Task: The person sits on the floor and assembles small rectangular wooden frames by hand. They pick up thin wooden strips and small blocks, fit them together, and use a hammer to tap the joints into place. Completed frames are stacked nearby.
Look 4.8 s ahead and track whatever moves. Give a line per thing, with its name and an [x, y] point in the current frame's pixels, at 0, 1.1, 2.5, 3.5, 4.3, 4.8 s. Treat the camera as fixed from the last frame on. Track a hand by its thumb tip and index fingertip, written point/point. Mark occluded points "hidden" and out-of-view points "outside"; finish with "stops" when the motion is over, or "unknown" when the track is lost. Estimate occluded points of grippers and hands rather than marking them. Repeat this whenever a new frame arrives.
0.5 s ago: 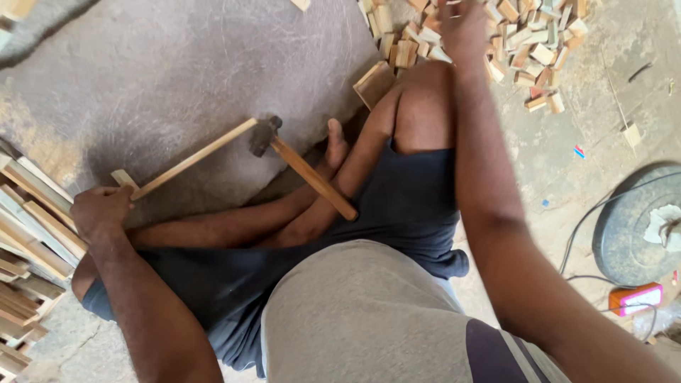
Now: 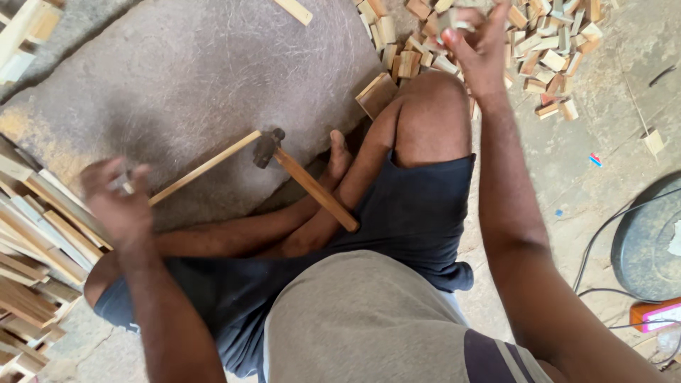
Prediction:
hammer with wooden handle: [300, 177] [300, 177] [260, 121] [320, 165] [301, 192] [301, 192]
thin tan wooden strip: [202, 168] [162, 188] [157, 181] [177, 170] stops
pale whitish wooden strip: hidden hidden hidden hidden [128, 177] [241, 194]
small pale wooden block: [123, 183] hidden hidden [116, 207] stops
small wooden block: [451, 21] hidden hidden [231, 128] stops
left hand: [153, 173]/[130, 167] [214, 158]/[200, 139] [218, 151]/[186, 121] [69, 227]/[57, 233] [124, 189]/[122, 167] [289, 168]/[287, 139]
right hand: [448, 34]/outside [217, 155]/[208, 139] [270, 155]/[274, 140] [297, 171]/[298, 139] [222, 204]/[223, 205] [294, 181]/[296, 163]

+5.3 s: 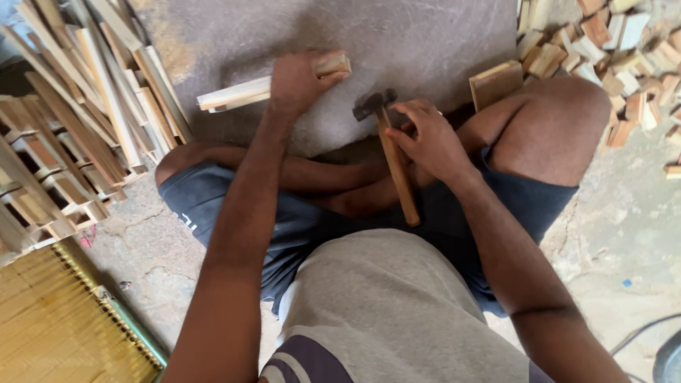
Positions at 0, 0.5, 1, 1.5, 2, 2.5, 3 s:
hammer with wooden handle: [392, 152] [390, 150] [399, 111] [383, 62] [391, 103] [438, 81] [398, 89]
thin tan wooden strip: [273, 93] hidden hidden hidden [269, 78] hidden hidden
pale whitish wooden strip: [272, 84] [278, 92] [276, 92] [269, 88] [263, 72] [269, 81] [264, 86]
left hand: [348, 80]/[340, 54] [350, 80]/[343, 56] [350, 78]/[342, 41] [335, 61]/[331, 25] [240, 78]/[218, 55] [334, 67]/[328, 48] [334, 67]/[328, 49]
right hand: [392, 134]/[397, 109] [379, 160]/[397, 144] [400, 142]/[412, 116] [391, 120]/[401, 111] [385, 128]/[398, 136] [425, 106]/[408, 115] [384, 113]/[387, 119]

